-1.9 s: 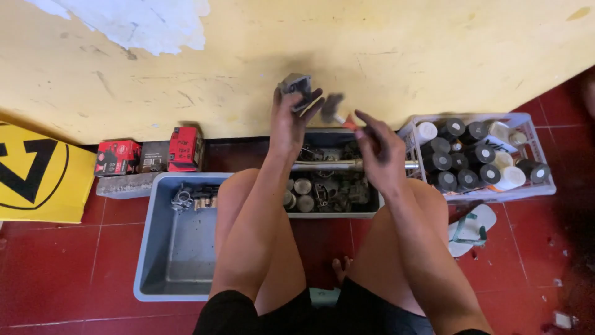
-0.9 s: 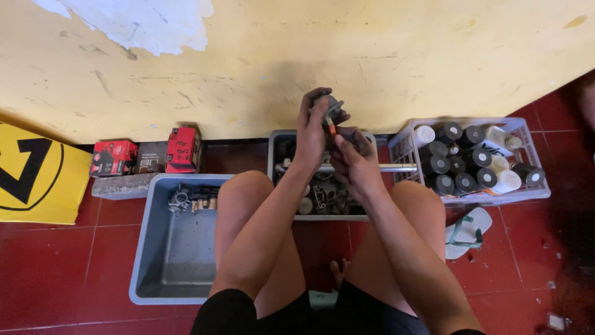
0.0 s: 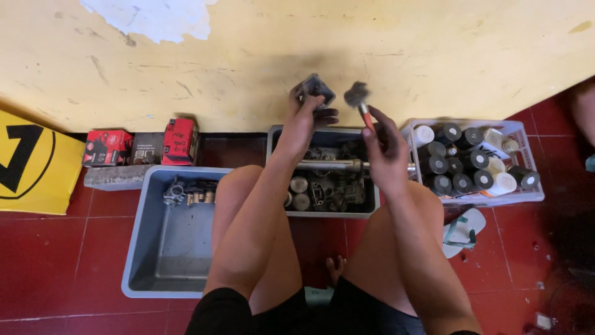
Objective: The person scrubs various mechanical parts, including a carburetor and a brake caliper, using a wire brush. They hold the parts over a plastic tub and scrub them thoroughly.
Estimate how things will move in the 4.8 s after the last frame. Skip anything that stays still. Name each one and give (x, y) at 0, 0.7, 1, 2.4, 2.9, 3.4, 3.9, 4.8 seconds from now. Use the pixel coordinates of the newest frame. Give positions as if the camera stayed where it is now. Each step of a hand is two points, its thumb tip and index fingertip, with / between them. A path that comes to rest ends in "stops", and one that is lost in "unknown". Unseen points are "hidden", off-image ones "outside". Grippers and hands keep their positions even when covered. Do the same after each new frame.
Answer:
gray metal carburetor float bowl: (315, 92) (321, 108) (269, 87) (323, 101) (309, 101) (307, 98) (320, 102) (318, 117)
brush with orange handle: (366, 116) (339, 131) (364, 119) (384, 121) (385, 123) (378, 126) (359, 131) (340, 131)
left hand: (322, 97)/(309, 85) (332, 96)/(322, 92) (247, 71)/(278, 72) (323, 95)/(317, 81) (306, 96)/(321, 80) (296, 92)/(316, 83) (316, 90)/(318, 75) (294, 90)/(322, 86)
right hand: (368, 129)/(371, 111) (344, 147)/(337, 129) (366, 131)/(361, 130) (390, 131)/(398, 130) (390, 134)/(397, 133) (385, 135)/(391, 135) (363, 138)/(372, 131) (340, 148)/(339, 138)

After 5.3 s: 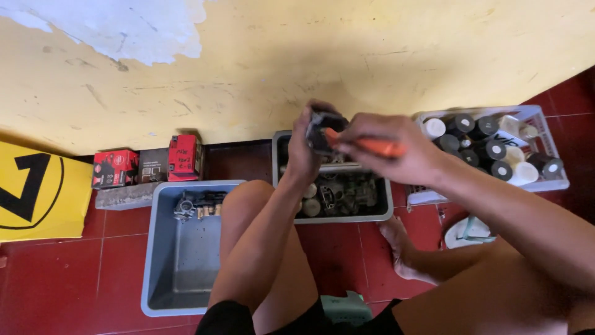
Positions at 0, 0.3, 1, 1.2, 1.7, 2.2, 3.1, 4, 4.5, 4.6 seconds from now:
gray metal carburetor float bowl: (324, 131) (323, 131) (323, 138) (330, 143) (341, 152) (356, 167) (343, 157) (340, 130) (349, 134) (353, 134)
brush with orange handle: (342, 140) (369, 128) (381, 144) (363, 162) (368, 169) (373, 187) (373, 156) (365, 144) (361, 134) (371, 134)
left hand: (306, 109)/(334, 110) (304, 97)/(331, 101) (306, 115)/(329, 114) (316, 122)/(336, 121) (327, 127)/(353, 138) (357, 146)/(375, 159) (344, 130)/(364, 144) (339, 134)/(348, 118) (350, 134)/(353, 116) (353, 132)/(354, 114)
right hand: (347, 155)/(349, 149) (384, 121)/(381, 121) (396, 172)/(393, 154) (378, 183)/(372, 173) (393, 181)/(387, 176) (389, 192)/(380, 184) (397, 157)/(393, 147) (384, 181)/(376, 153) (384, 154)/(370, 137) (379, 150)/(371, 133)

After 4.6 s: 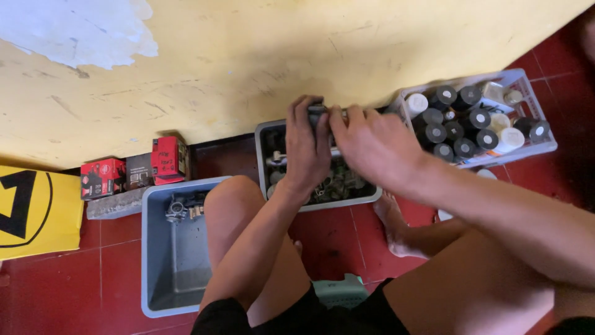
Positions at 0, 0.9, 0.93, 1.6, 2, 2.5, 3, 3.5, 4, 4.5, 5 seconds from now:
gray metal carburetor float bowl: (318, 115) (298, 112) (296, 112) (285, 123) (296, 132) (298, 137) (296, 112) (308, 115) (302, 119) (305, 112) (311, 111)
brush with orange handle: (338, 114) (324, 114) (324, 114) (499, 11) (424, 51) (412, 66) (381, 107) (361, 106) (357, 113) (420, 70) (348, 100)
left hand: (317, 113)/(318, 94) (305, 131)/(299, 102) (307, 132)/(300, 103) (260, 106)/(284, 98) (279, 129)/(294, 106) (295, 138)/(299, 111) (304, 111)/(293, 84) (320, 115)/(306, 88) (299, 118)/(300, 94) (311, 108)/(299, 86) (300, 107)/(298, 84)
right hand: (348, 129)/(338, 113) (331, 118)/(328, 104) (331, 118)/(329, 104) (510, 15)/(499, 52) (428, 65)/(452, 46) (415, 77)/(433, 56) (391, 122)/(394, 97) (376, 117)/(375, 109) (375, 125)/(372, 113) (428, 87)/(438, 54) (367, 115)/(359, 95)

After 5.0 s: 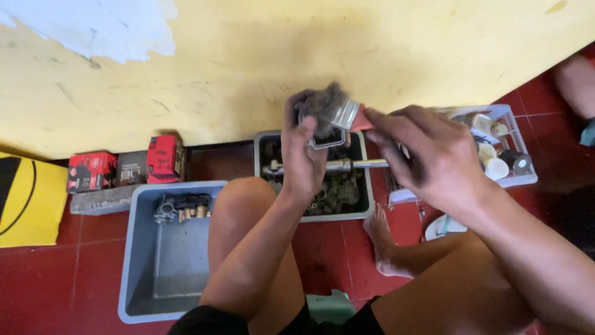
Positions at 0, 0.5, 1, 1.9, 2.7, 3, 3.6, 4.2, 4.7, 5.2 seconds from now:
gray metal carburetor float bowl: (323, 126) (307, 126) (310, 129) (361, 167) (314, 110) (310, 115) (315, 125) (313, 124) (321, 127) (334, 115)
brush with orange handle: (360, 118) (352, 129) (349, 132) (542, 35) (386, 111) (362, 121) (363, 121) (345, 135) (360, 130) (374, 113)
left hand: (314, 120)/(312, 99) (311, 124)/(309, 106) (315, 127)/(316, 109) (355, 155)/(372, 155) (323, 121)/(309, 92) (325, 125)/(309, 95) (319, 119)/(315, 101) (313, 124)/(315, 108) (323, 131)/(327, 110) (343, 115)/(338, 99)
right hand: (376, 134)/(371, 115) (369, 146)/(367, 129) (374, 146)/(358, 137) (551, 40)/(543, 38) (391, 128)/(397, 111) (375, 136)/(373, 114) (377, 132)/(373, 113) (376, 153)/(359, 128) (365, 141)/(364, 131) (381, 122)/(381, 117)

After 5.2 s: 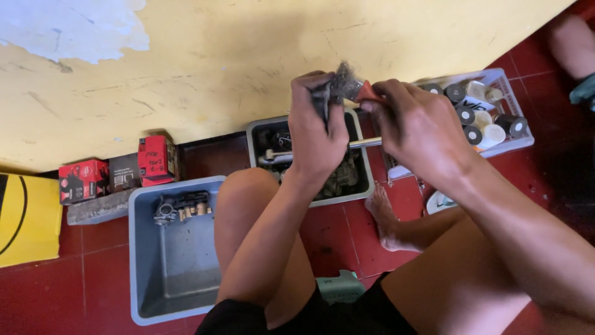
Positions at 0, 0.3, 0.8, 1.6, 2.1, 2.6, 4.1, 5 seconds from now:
gray metal carburetor float bowl: (324, 98) (320, 93) (325, 116) (315, 96) (255, 90) (301, 107) (291, 98) (285, 106)
brush with orange handle: (365, 91) (358, 80) (451, 12) (349, 91) (361, 87) (335, 91) (390, 50) (375, 92)
left hand: (333, 96)/(327, 80) (319, 98)/(315, 89) (325, 118)/(326, 98) (334, 98)/(311, 78) (231, 66)/(242, 72) (270, 85)/(295, 87) (264, 74)/(292, 70) (250, 93)/(290, 60)
right hand: (373, 100)/(373, 95) (360, 88)/(368, 85) (451, 26)/(466, 28) (354, 101)/(352, 112) (369, 103)/(363, 103) (359, 91)/(344, 77) (412, 66)/(408, 43) (405, 109)/(381, 87)

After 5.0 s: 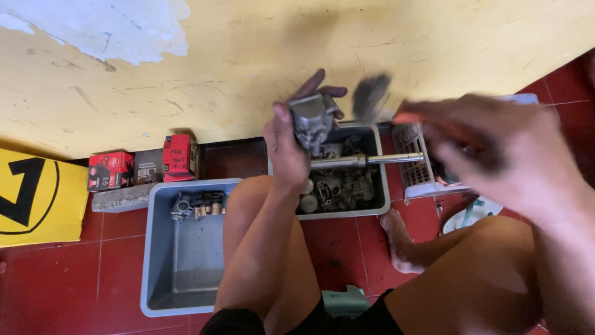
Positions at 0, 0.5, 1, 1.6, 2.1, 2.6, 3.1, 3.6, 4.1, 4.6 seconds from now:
gray metal carburetor float bowl: (312, 121) (336, 132) (340, 141) (331, 128) (332, 125) (357, 138) (303, 111) (318, 109) (325, 127) (333, 132)
brush with orange handle: (404, 114) (370, 137) (379, 154) (441, 47) (463, 56) (392, 113) (364, 142) (359, 141) (356, 145) (425, 97)
left hand: (281, 107)/(322, 76) (320, 142)/(332, 92) (344, 152)/(341, 97) (291, 114)/(348, 90) (297, 100)/(360, 95) (333, 120)/(375, 118) (278, 97)/(315, 80) (299, 104)/(326, 85) (314, 106)/(321, 116) (346, 133)/(323, 116)
right hand: (434, 134)/(411, 110) (398, 152)/(380, 128) (415, 182)/(389, 155) (463, 81)/(467, 47) (473, 84)/(486, 49) (392, 135)/(398, 126) (379, 160)/(372, 148) (372, 164)/(362, 154) (359, 167)/(360, 156) (416, 101)/(427, 98)

